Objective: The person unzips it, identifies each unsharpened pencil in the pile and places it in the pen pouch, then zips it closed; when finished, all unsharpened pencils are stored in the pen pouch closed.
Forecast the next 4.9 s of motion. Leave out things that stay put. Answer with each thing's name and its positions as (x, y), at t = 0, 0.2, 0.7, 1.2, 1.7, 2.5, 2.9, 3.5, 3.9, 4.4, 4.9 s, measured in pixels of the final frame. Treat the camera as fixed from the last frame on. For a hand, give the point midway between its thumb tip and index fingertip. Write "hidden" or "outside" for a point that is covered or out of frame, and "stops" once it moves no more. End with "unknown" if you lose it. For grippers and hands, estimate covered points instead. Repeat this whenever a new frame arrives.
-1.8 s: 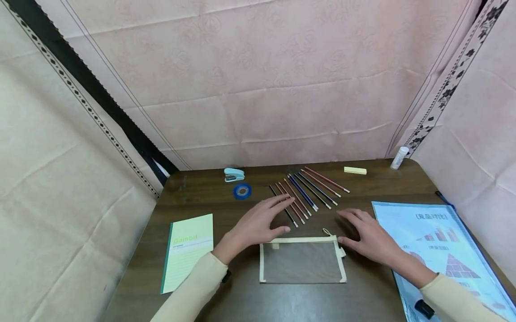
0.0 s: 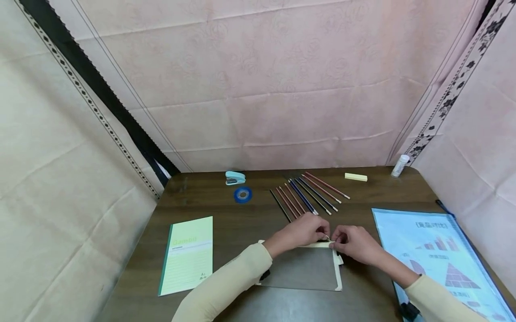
mesh zipper pen pouch: (298, 267) (298, 266) (291, 256) (290, 253) (293, 249) (299, 244) (301, 242) (298, 242) (293, 238) (284, 234) (279, 232)
left hand: (326, 238) (324, 236) (316, 234) (307, 235) (291, 233) (266, 229) (255, 226) (247, 221) (245, 216) (248, 209) (261, 218)
right hand: (330, 244) (329, 242) (327, 234) (324, 237) (328, 236) (337, 232) (340, 232) (338, 233) (332, 234) (317, 244) (306, 245)

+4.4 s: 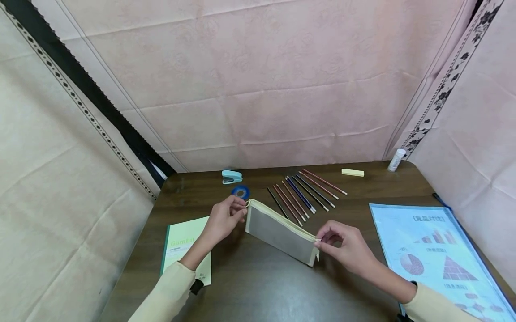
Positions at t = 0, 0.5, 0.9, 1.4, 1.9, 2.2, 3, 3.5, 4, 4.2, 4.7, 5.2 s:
mesh zipper pen pouch: (281, 233) (276, 231) (273, 232) (268, 237) (264, 242) stops
left hand: (244, 208) (258, 217) (271, 225) (270, 228) stops
right hand: (315, 242) (304, 243) (298, 246) (295, 250) (294, 250) (294, 237) (285, 202) (277, 205) (277, 208) (277, 208) (278, 208) (278, 203)

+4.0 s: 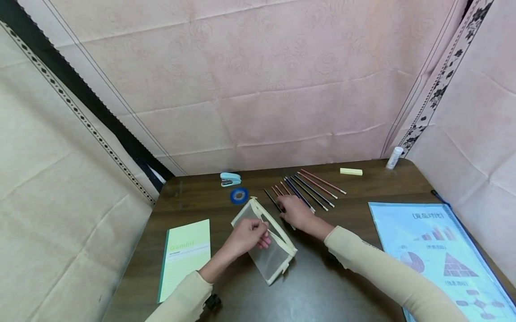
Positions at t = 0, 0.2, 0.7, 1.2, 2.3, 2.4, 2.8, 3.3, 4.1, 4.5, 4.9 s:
dark green pencil: (279, 209) (279, 209) (279, 209) (277, 202) (272, 225) (273, 226) hidden hidden hidden hidden hidden
red pencil: (277, 195) (277, 195) (277, 195) (277, 195) (277, 195) (277, 195) (277, 195) (277, 195) (277, 195) (291, 204) (291, 206)
right hand: (276, 210) (276, 210) (277, 210) (277, 204) (273, 225) (272, 226) (272, 224) (276, 209) (281, 200) (282, 203) (281, 204)

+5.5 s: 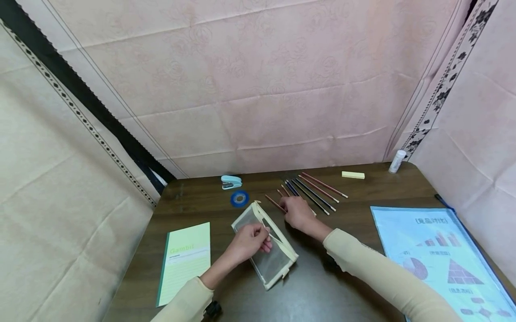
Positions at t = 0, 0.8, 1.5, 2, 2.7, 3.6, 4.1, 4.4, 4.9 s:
red pencil: (284, 211) (284, 211) (281, 208) (276, 222) (275, 229) hidden hidden hidden hidden
right hand: (282, 209) (281, 209) (278, 206) (274, 217) (272, 227) (277, 220) (290, 208) (298, 198) (302, 190)

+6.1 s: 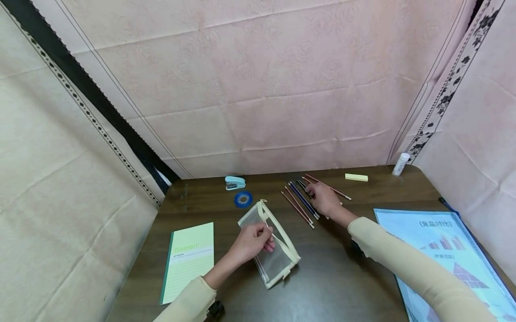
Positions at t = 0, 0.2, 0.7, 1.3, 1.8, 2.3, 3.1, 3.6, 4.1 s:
dark striped pencil: (310, 194) (310, 194) (308, 195) (299, 199) (288, 219) (280, 222) (278, 227) hidden hidden
right hand: (307, 195) (307, 195) (306, 193) (297, 195) (283, 213) (278, 220) (276, 227) (280, 222) (292, 210)

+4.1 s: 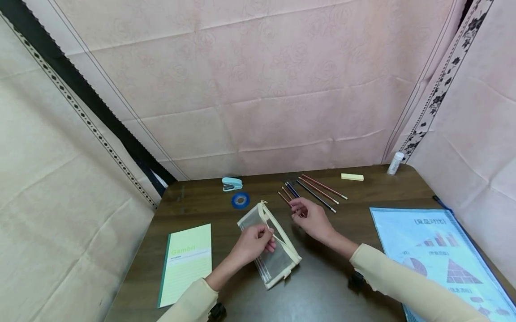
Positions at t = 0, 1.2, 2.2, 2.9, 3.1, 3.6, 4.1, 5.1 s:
dark blue pencil: (316, 196) (313, 193) (312, 194) (311, 195) (311, 195) (311, 191) (305, 196) (282, 222)
right hand: (290, 210) (308, 191) (307, 193) (306, 194) (306, 194) (306, 189) (298, 188) (280, 217)

